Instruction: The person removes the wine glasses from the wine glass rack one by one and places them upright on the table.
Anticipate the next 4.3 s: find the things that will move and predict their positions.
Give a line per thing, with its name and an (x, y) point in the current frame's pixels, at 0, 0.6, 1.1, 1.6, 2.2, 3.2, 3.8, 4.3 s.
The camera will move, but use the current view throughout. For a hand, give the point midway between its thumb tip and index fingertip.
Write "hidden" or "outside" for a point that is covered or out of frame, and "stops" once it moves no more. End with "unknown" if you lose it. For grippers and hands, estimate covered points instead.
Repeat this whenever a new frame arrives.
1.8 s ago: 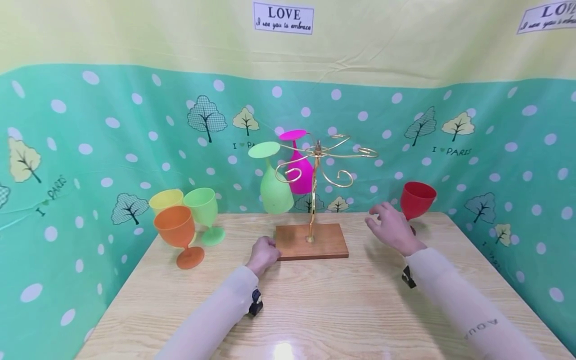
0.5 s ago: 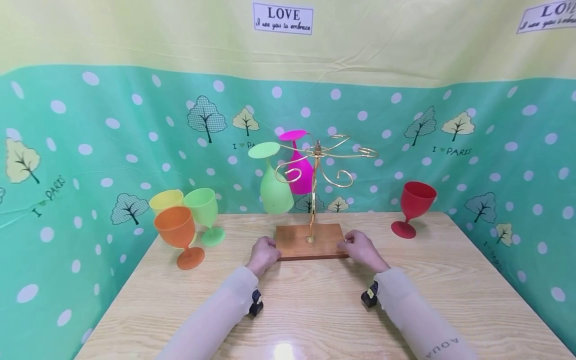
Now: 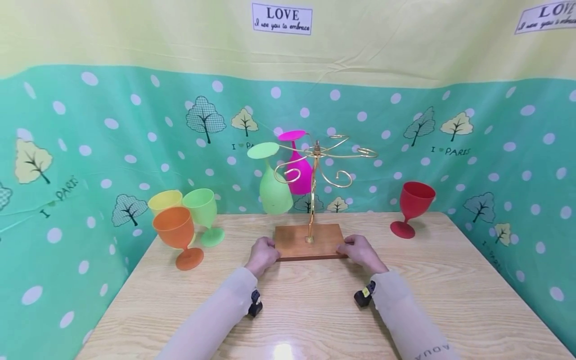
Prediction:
light green plastic wine glass: (274, 186) (274, 186) (274, 186) (273, 186) (269, 186) (276, 190) (280, 193) (281, 200)
left hand: (273, 251) (266, 237) (240, 172) (253, 154) (258, 145) (261, 149) (267, 151) (265, 152)

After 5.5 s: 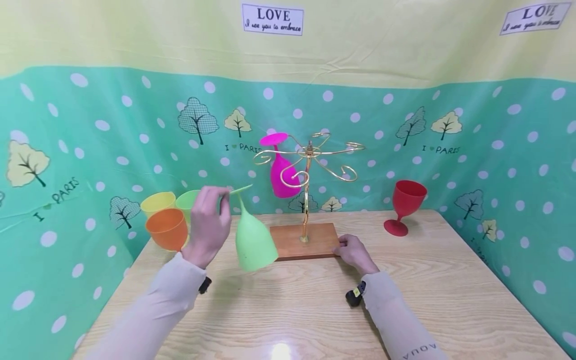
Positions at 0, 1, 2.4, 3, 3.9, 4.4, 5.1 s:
light green plastic wine glass: (253, 235) (283, 253) (296, 234) (311, 226) (351, 202) (366, 202) (369, 204)
left hand: (222, 195) (242, 233) (259, 246) (264, 245) (267, 253) stops
right hand: (335, 246) (322, 226) (300, 257) (315, 243) (355, 209) (370, 203) (373, 202)

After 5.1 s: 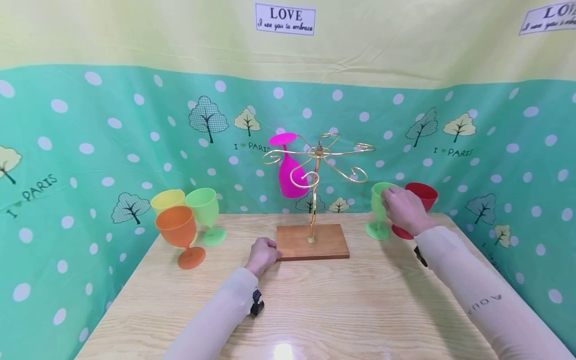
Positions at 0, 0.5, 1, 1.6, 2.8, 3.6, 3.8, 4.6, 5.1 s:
magenta plastic wine glass: (292, 172) (292, 172) (292, 172) (292, 172) (292, 172) (292, 172) (292, 172) (289, 173) (279, 177)
left hand: (275, 252) (275, 252) (275, 252) (275, 252) (275, 251) (268, 212) (263, 176) (262, 133) (256, 133)
right hand: (383, 204) (383, 205) (380, 204) (368, 210) (348, 243) (341, 248) stops

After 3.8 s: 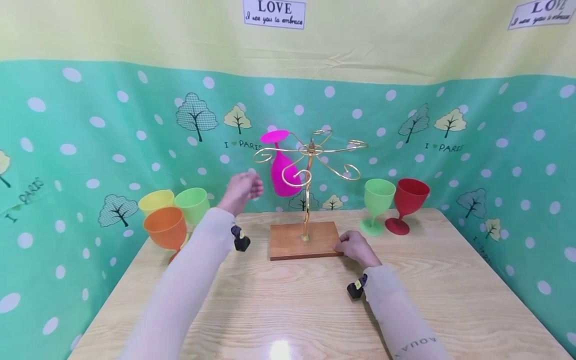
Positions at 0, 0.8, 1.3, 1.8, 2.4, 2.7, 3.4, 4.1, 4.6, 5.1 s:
magenta plastic wine glass: (284, 170) (281, 171) (270, 175) (272, 168) (279, 168) (278, 174) (267, 177) (246, 191) (248, 209) (264, 225)
left hand: (254, 175) (253, 131) (247, 130) (249, 125) (262, 127) (265, 130) (248, 137) (222, 155) (220, 178) (232, 198)
right hand: (336, 246) (335, 246) (335, 246) (335, 246) (335, 246) (335, 246) (335, 246) (336, 246) (336, 246) (326, 237)

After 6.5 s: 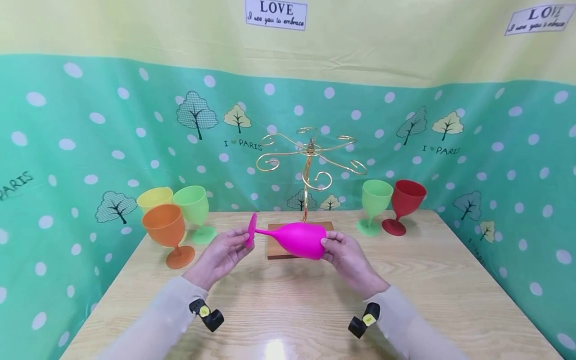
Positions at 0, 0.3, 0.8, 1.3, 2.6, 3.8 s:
magenta plastic wine glass: (294, 239) (306, 238) (336, 229) (360, 215) (400, 207) (401, 222)
left hand: (245, 234) (257, 242) (261, 249) stops
right hand: (317, 242) (329, 237) (358, 224) (380, 212) (408, 208) (407, 221)

